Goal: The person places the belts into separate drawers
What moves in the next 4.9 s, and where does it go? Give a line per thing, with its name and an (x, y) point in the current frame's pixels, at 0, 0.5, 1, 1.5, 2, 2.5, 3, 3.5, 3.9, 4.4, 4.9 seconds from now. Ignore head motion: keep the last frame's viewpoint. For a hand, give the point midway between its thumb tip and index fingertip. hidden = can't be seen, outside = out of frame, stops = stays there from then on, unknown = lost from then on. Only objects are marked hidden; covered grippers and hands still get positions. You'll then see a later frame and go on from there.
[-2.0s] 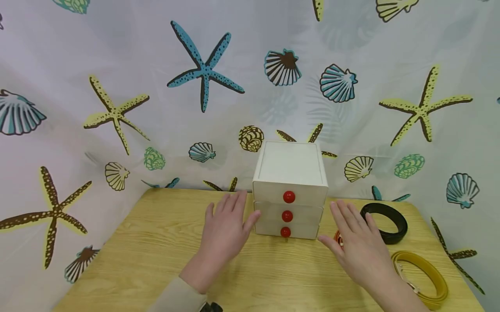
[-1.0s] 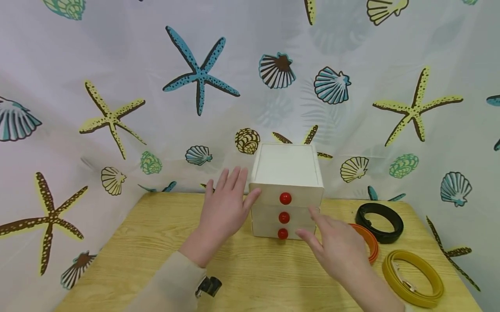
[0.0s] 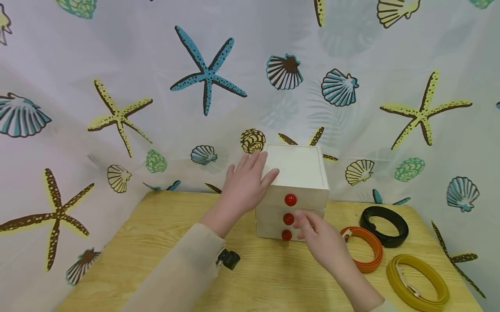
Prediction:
white top drawer with red knob: (291, 197) (291, 197) (291, 197) (291, 197) (291, 197) (291, 197) (291, 197) (291, 198) (291, 199) (290, 203) (290, 208)
right hand: (276, 207) (276, 204) (276, 203) (273, 199) (271, 198) (269, 197) (269, 196) (269, 198) (269, 199) (269, 202) (268, 207)

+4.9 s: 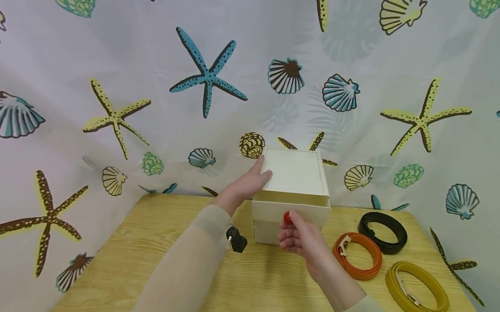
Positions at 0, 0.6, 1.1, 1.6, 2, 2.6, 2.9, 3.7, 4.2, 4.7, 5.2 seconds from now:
white top drawer with red knob: (291, 213) (291, 222) (291, 228) (291, 235) (291, 241) (292, 246) stops
right hand: (268, 212) (268, 221) (268, 227) (268, 232) (268, 237) (268, 243) (268, 245) (267, 245) (277, 250) (290, 252) (303, 249)

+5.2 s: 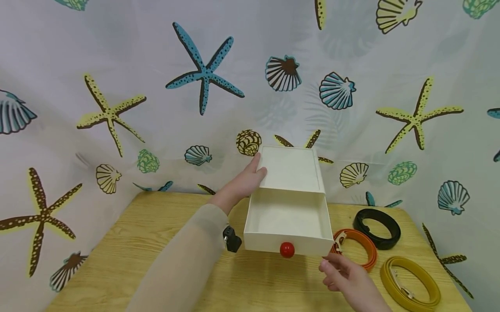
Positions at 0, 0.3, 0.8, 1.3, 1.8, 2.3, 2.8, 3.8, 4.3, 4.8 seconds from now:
right hand: (300, 246) (304, 243) (310, 240) (314, 239) (314, 238) (315, 240) (313, 240) (313, 243) (314, 244) (317, 241)

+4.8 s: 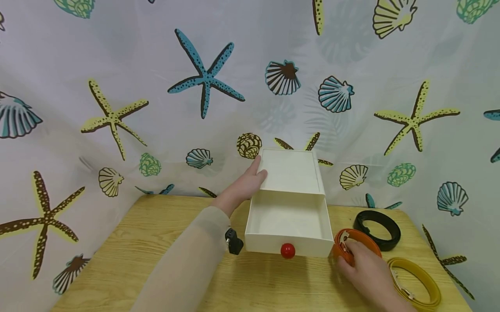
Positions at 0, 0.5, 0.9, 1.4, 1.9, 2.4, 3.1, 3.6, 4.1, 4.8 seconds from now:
coiled orange belt: (357, 249) (360, 244) (361, 242) (364, 236) (368, 230) (366, 224) (354, 214) (338, 211) (321, 211) (302, 214)
right hand: (318, 243) (320, 239) (322, 238) (325, 233) (328, 228) (325, 222) (314, 213) (301, 212) (286, 213) (272, 216)

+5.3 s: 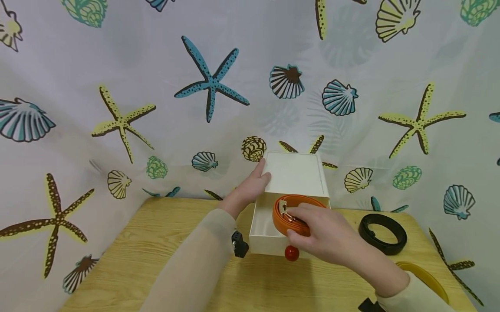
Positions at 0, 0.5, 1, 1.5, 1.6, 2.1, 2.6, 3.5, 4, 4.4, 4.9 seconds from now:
right hand: (271, 217) (269, 216) (267, 213) (266, 211) (266, 211) (264, 213) (264, 220) (266, 212) (272, 208) (277, 208) (282, 213)

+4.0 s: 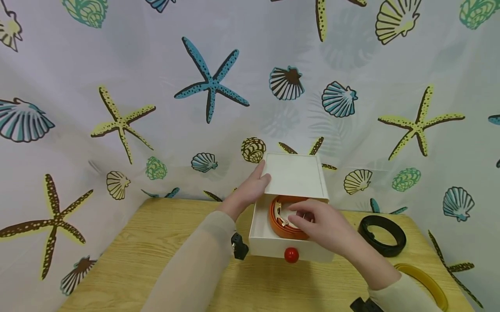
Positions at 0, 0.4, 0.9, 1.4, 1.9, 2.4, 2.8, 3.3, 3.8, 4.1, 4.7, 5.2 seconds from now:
right hand: (272, 209) (276, 210) (282, 214) (283, 223) (285, 228) (285, 238) (283, 243) (279, 248) (276, 252) (274, 252) (273, 251) (272, 248)

